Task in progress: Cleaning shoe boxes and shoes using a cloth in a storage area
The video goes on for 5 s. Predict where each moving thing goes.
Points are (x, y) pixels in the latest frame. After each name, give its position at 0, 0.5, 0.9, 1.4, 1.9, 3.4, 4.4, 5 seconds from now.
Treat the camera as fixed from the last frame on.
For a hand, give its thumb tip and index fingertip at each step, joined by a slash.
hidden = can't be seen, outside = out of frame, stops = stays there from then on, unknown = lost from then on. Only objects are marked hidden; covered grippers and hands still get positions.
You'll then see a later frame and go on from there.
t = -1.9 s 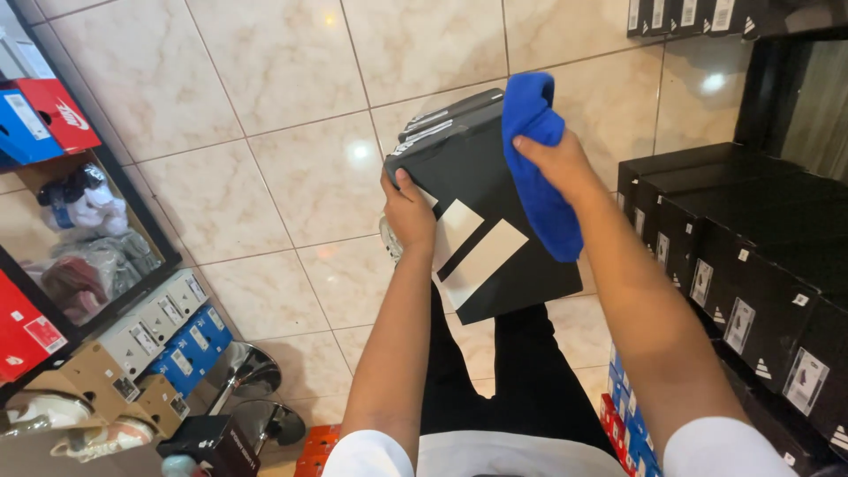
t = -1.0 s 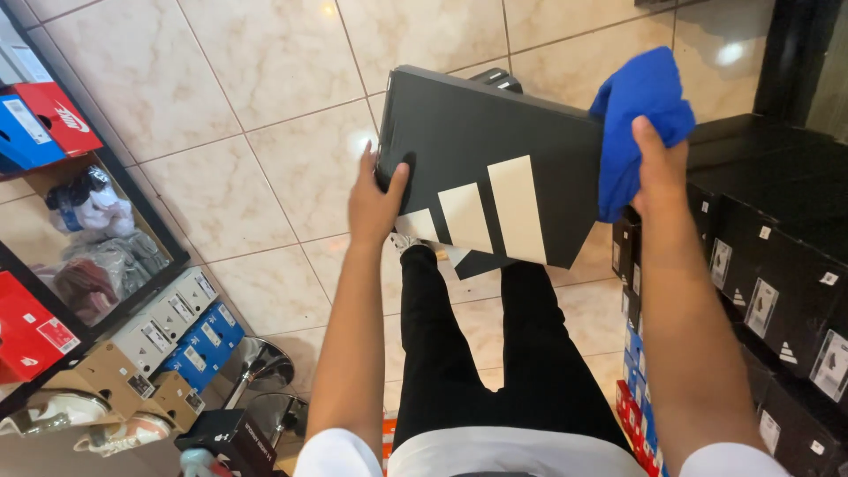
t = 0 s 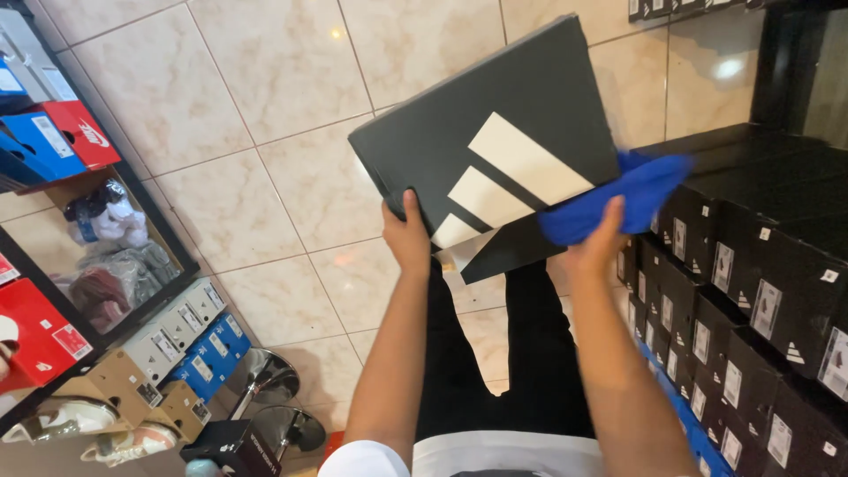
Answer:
blue cloth: (616, 199) (589, 205) (489, 249) (613, 247) (427, 74) (470, 267) (563, 266) (588, 272)
black Adidas shoe box: (488, 139) (496, 144) (496, 142) (538, 193) (412, 164) (458, 166) (523, 171) (791, 148)
left hand: (411, 188)/(392, 190) (421, 194)/(403, 197) (418, 197)/(405, 200) (419, 296)/(400, 235) (312, 192)/(278, 127) (321, 235)/(332, 167) (460, 194)/(440, 162) (791, 107)/(801, 41)
right hand: (619, 180)/(622, 204) (633, 176)/(618, 175) (522, 218)/(503, 213) (521, 270)/(509, 221) (379, 119)/(425, 68) (491, 271)/(454, 278) (547, 242)/(550, 222) (606, 254)/(591, 238)

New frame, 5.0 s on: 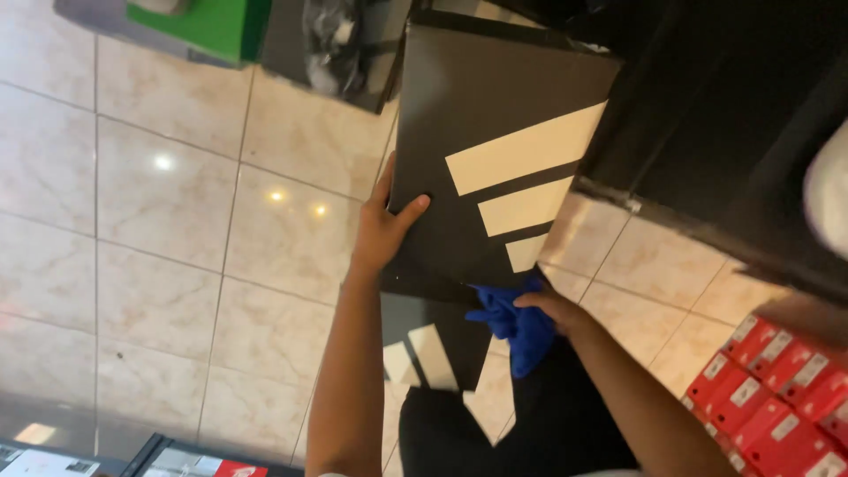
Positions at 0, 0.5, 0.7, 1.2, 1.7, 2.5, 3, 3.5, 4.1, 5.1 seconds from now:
blue cloth: (517, 322) (475, 210) (468, 198) (471, 172) (483, 196) (397, 316) (353, 266) (404, 268) (458, 270) (485, 322)
black Adidas shoe box: (493, 162) (510, 90) (494, 88) (494, 79) (494, 78) (494, 78) (494, 78) (494, 78) (494, 78) hidden
black Adidas shoe box: (431, 342) (431, 342) (431, 342) (431, 342) (431, 342) (431, 342) (431, 342) (431, 342) (431, 342) (404, 328)
left hand: (428, 194)/(393, 149) (468, 101)/(449, 79) (459, 103)/(442, 82) (438, 129)/(425, 112) (429, 195)/(423, 177) (336, 325)/(337, 317) (353, 315)/(339, 316) (350, 316)/(338, 318) (349, 316)/(338, 319) (340, 308)/(340, 309)
right hand: (505, 308)/(503, 284) (511, 187)/(497, 187) (497, 177)/(491, 184) (494, 160)/(492, 164) (489, 169)/(494, 169) (401, 353)/(372, 333) (339, 279)/(342, 250) (383, 277)/(400, 255) (439, 265)/(466, 253) (457, 340)/(498, 310)

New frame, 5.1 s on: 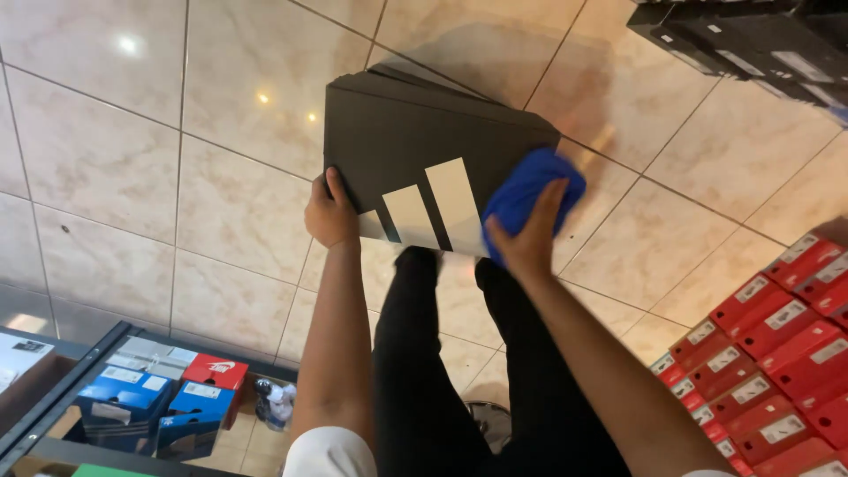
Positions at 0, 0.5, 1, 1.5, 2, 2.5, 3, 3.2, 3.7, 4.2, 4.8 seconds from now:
blue cloth: (530, 199) (507, 250) (506, 154) (495, 153) (493, 237) (287, 219) (293, 202) (269, 124) (294, 130) (532, 271) (485, 199)
black Adidas shoe box: (431, 172) (440, 167) (431, 147) (434, 149) (436, 166) (359, 171) (378, 165) (381, 162) (392, 158) (426, 181) (383, 162)
left hand: (333, 169)/(332, 175) (333, 170)/(334, 173) (390, 233)/(378, 234) (403, 244)/(397, 246) (375, 226)/(342, 194) (189, 245)/(172, 203) (189, 224)/(176, 184) (188, 219)/(173, 178) (187, 213)/(177, 173) (273, 207)/(263, 161) (359, 171)/(335, 159)
right hand: (487, 222)/(551, 181) (498, 237)/(510, 237) (481, 155)/(511, 155) (475, 120)/(512, 119) (492, 214)/(503, 201) (263, 258)/(267, 183) (252, 232)/(277, 178) (227, 119)/(260, 71) (260, 130)/(273, 76) (541, 265)/(551, 245) (462, 184)/(470, 171)

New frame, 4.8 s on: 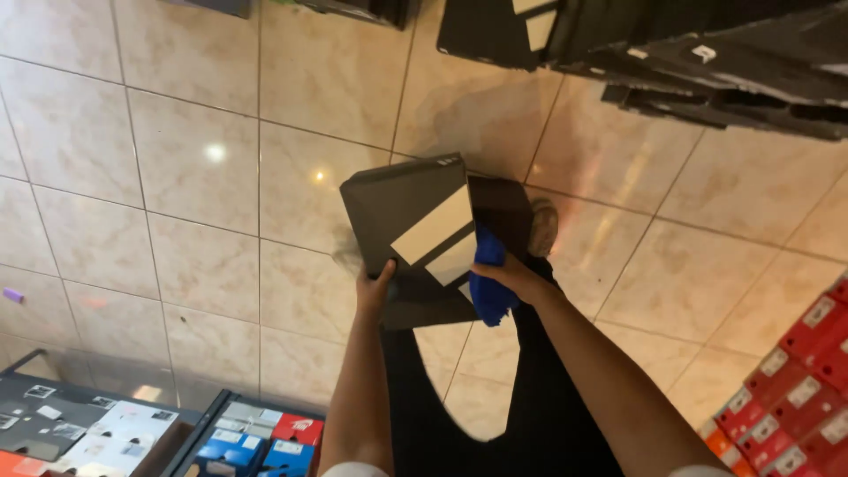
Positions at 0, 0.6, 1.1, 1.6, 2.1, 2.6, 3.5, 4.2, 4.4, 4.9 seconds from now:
blue cloth: (490, 276) (531, 228) (538, 139) (514, 116) (534, 148) (478, 243) (445, 199) (411, 196) (470, 211) (439, 240)
black Adidas shoe box: (417, 241) (481, 149) outside outside (511, 4) stops
black Adidas shoe box: (504, 219) (504, 219) (504, 219) (504, 219) (504, 219) (504, 219) (463, 241) (451, 252) (448, 249) (448, 246)
left hand: (393, 263)/(375, 253) (413, 162)/(398, 133) (463, 21)/(442, 14) (465, 17)/(444, 45) (417, 97)/(411, 98) (379, 227)/(381, 229) (379, 224)/(380, 224) (372, 225)/(377, 216) stops
right hand: (467, 269)/(478, 252) (512, 199)/(540, 190) (532, 108)/(548, 112) (551, 77)/(542, 84) (532, 116)/(545, 122) (461, 256)/(500, 225) (391, 207)/(385, 181) (365, 195)/(371, 172) (425, 199)/(439, 175) (406, 270)/(391, 249)

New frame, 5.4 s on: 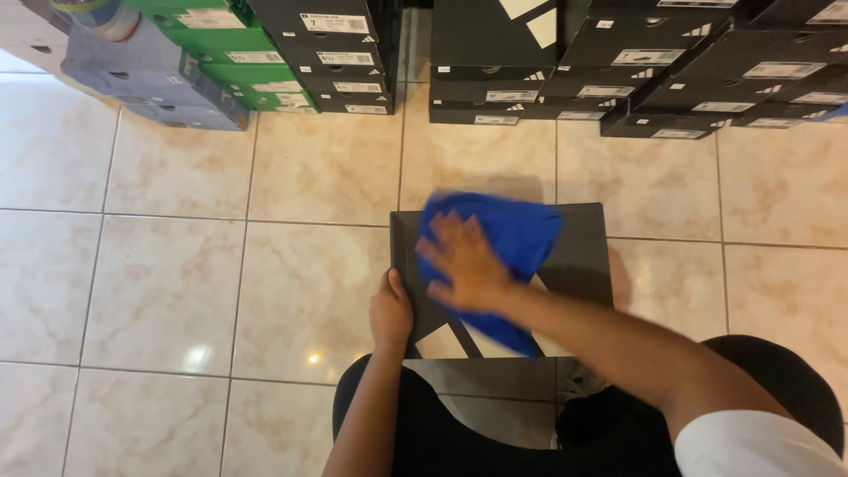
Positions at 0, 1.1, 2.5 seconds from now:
blue cloth: (488, 258) (582, 232) (464, 283)
black Adidas shoe box: (504, 282) (502, 274) (483, 272)
left hand: (393, 272)/(396, 273) (392, 267)/(393, 267) (391, 276)/(357, 254)
right hand: (430, 288)/(418, 242) (528, 227)/(560, 182) (517, 244)/(503, 214)

